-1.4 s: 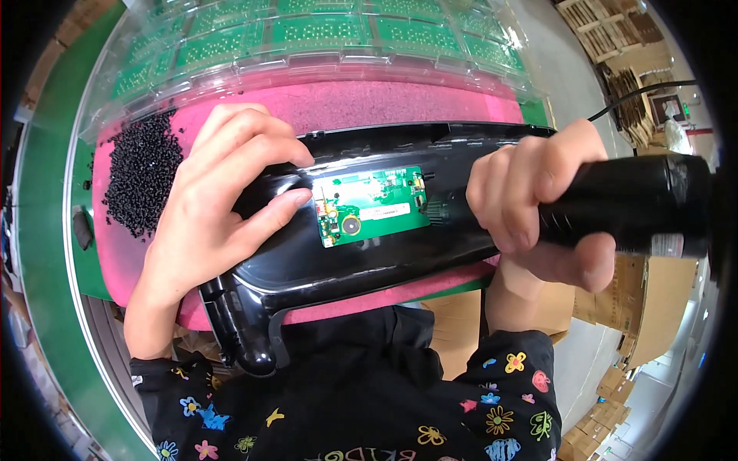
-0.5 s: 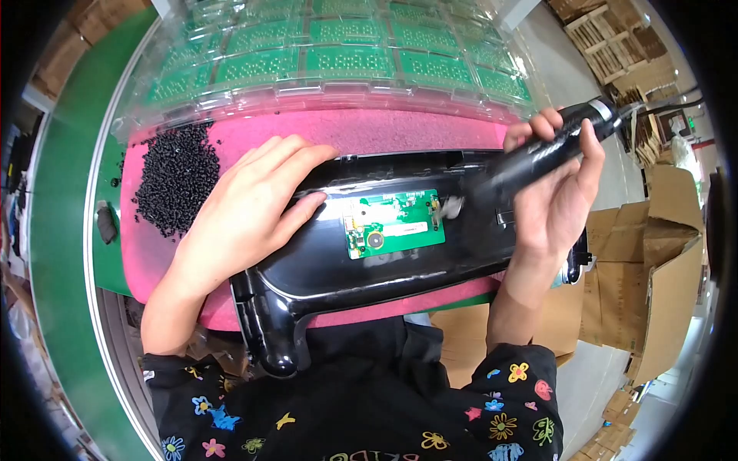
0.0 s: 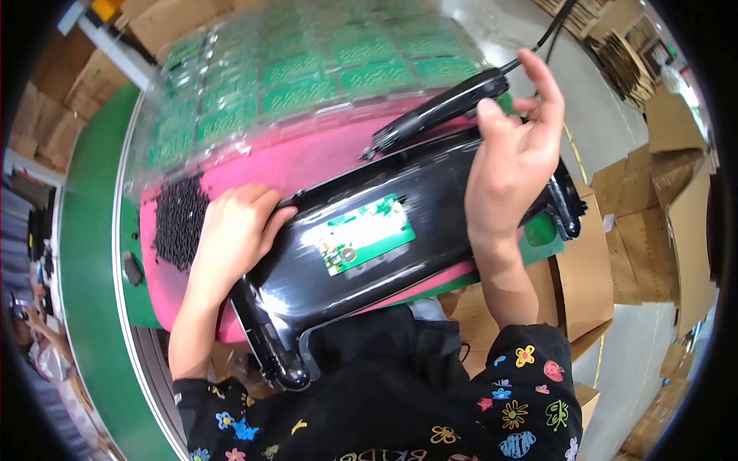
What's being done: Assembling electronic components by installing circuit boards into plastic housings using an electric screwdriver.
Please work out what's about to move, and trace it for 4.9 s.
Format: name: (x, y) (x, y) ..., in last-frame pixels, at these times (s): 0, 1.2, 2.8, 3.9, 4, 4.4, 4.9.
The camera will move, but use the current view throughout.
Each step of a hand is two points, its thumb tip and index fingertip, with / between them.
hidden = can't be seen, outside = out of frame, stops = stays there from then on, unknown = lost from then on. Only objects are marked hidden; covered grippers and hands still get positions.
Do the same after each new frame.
black plastic housing with circuit board: (386, 236) (79, 289) (90, 352) stops
black plastic housing: hidden (516, 324) (638, 247) (394, 245) (390, 244) (397, 246) (390, 240)
green circuit board: hidden hidden hidden hidden hidden (187, 55) (197, 87)
left hand: (289, 210)/(271, 209) (75, 321)/(77, 316) (224, 254)/(230, 166) (304, 210)/(302, 202) (302, 209)/(300, 198) (309, 198)/(311, 191) (211, 150)/(193, 104)
right hand: (483, 108)/(520, 61) (485, 306)/(493, 305) (653, 236)/(641, 228) (247, 90)/(235, 70) (216, 83)/(205, 61) (187, 73)/(194, 56) (225, 64)/(196, 65)

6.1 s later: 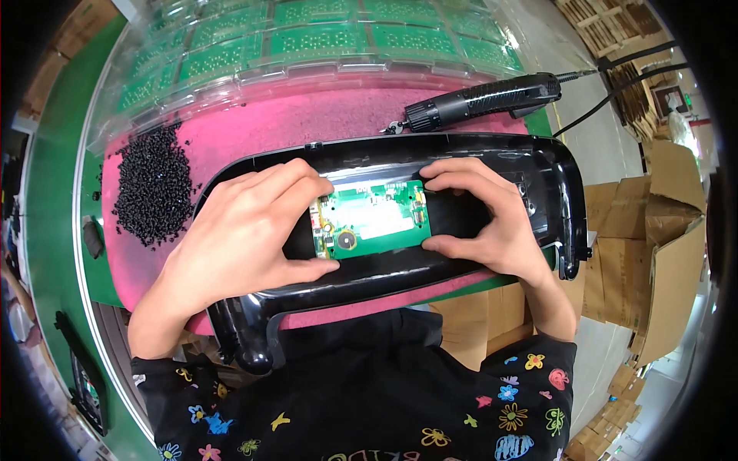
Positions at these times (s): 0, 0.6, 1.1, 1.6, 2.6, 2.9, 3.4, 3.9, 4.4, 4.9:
black electric screwdriver: (482, 101) (482, 101) (482, 101) (482, 101) (508, 131) (502, 189) (507, 202) (514, 205) (518, 219) (510, 227)
green circuit board: (371, 219) (371, 208) (369, 212) (363, 214) (345, 212) stops
left hand: (316, 262)/(322, 195) (316, 258)/(325, 186) (318, 256)/(328, 187) (326, 257)/(327, 183) (299, 201)/(326, 171) (338, 251)/(337, 230) (303, 219)/(321, 203) (292, 187)/(295, 177) (327, 222)/(321, 205) (323, 229)/(324, 212)

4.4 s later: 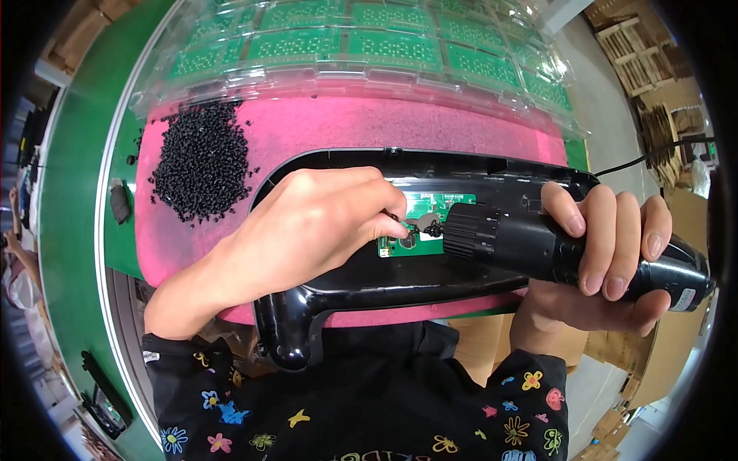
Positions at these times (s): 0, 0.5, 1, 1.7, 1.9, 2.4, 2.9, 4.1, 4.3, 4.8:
black electric screwdriver: (565, 251) (562, 256) (591, 231) (600, 196) (599, 184) (596, 194) (566, 252) (568, 268) stops
left hand: (392, 229)/(391, 212) (385, 235)/(393, 219) (380, 225)/(386, 211) (378, 245)/(380, 228) (380, 241)/(380, 226) (389, 235)/(384, 223) (402, 247)/(393, 222) (396, 237)/(396, 215) (396, 240)/(395, 217) (397, 249)/(395, 229)
right hand: (657, 319)/(654, 253) (640, 344)/(643, 266) (656, 270)/(641, 208) (613, 192)/(586, 162) (590, 180)/(560, 143) (597, 192)/(568, 154) (660, 297)/(647, 238) (641, 340)/(641, 259) (637, 345)/(638, 261) (634, 353)/(640, 269)

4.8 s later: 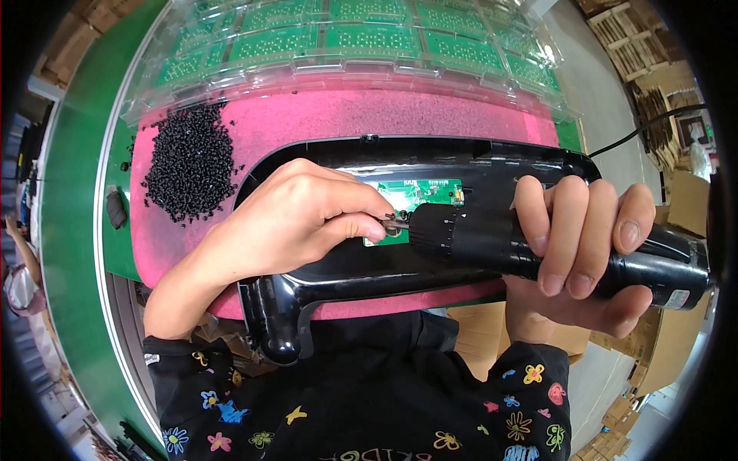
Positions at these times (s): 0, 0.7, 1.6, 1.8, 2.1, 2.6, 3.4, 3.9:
black electric screwdriver: (553, 248) (547, 242) (517, 222) (496, 205) (444, 132) (517, 200) (560, 225) (489, 272)
left hand: (380, 237)/(377, 217) (370, 210)/(374, 192) (356, 173)/(351, 163) (356, 180)/(351, 172) (354, 186)/(349, 175) (361, 207)/(357, 194) (378, 217)/(377, 202) (368, 198)/(383, 174)
right hand: (634, 336)/(634, 241) (615, 329)/(613, 225) (581, 268)/(555, 174) (531, 231)/(513, 148) (409, 166)/(399, 99) (597, 219)/(527, 141) (630, 291)/(563, 192) (435, 379)/(435, 248)

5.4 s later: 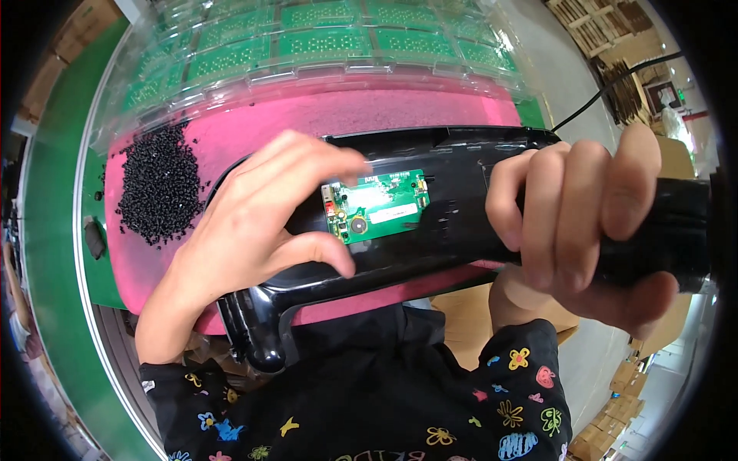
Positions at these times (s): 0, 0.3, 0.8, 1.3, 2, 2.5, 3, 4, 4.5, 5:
black electric screwdriver: (594, 228) (578, 201) (574, 198) (566, 187) (563, 181) (560, 141) (489, 88) stops
black plastic housing: (386, 221) (386, 221) (386, 224) (386, 224) (388, 224) (387, 223) (429, 232) (442, 201) (383, 173) (187, 228)
green circuit board: (376, 206) (376, 206) (376, 206) (376, 206) (376, 206) (376, 206) (376, 206) (376, 206) (376, 206) (196, 255)
open cardboard box: (475, 323) (475, 323) (475, 323) (475, 323) (475, 323) (475, 323) (475, 323) (475, 323) (475, 323) (571, 286)
left hand: (350, 268)/(356, 175) (316, 230)/(284, 166) (277, 157)/(285, 130) (291, 163)/(303, 129) (296, 165)/(307, 132) (294, 170)/(305, 135) (285, 169)/(290, 135) (269, 145)/(276, 113) (156, 208)/(155, 182) (57, 335)/(66, 338)
right hand: (640, 338)/(623, 215) (592, 262)/(560, 173) (577, 275)/(534, 183) (525, 280)/(505, 131) (514, 226)/(525, 136) (495, 131)/(506, 91) (439, 286)/(475, 163) (546, 275)/(556, 285) (511, 297)/(509, 297) (609, 303)/(613, 302)

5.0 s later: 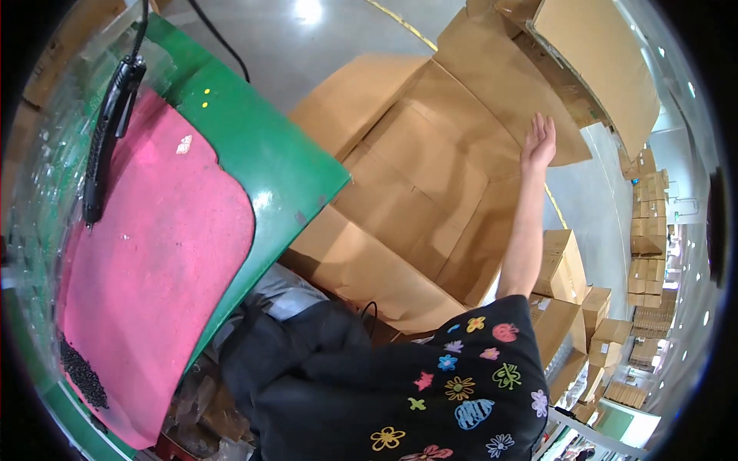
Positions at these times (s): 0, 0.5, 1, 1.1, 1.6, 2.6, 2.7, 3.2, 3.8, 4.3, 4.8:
black plastic housing: (116, 387) hidden outside outside outside hidden hidden hidden hidden hidden hidden
green circuit board: (117, 408) (120, 454) outside outside outside hidden hidden hidden hidden hidden hidden
open cardboard box: (409, 190) (401, 221) (391, 191) (394, 197) (409, 213) (411, 185) (413, 188) (477, 203) (460, 219) (417, 213) (400, 210)
right hand: (542, 129)/(548, 123) (368, 210)/(362, 205) (352, 222)/(356, 200) (354, 221)/(358, 201) (347, 218)/(364, 205) (345, 239)/(348, 242) (344, 235)/(345, 238) (456, 189)/(461, 184) (472, 301)/(481, 300) (385, 337)/(385, 339) (392, 325)/(392, 326)

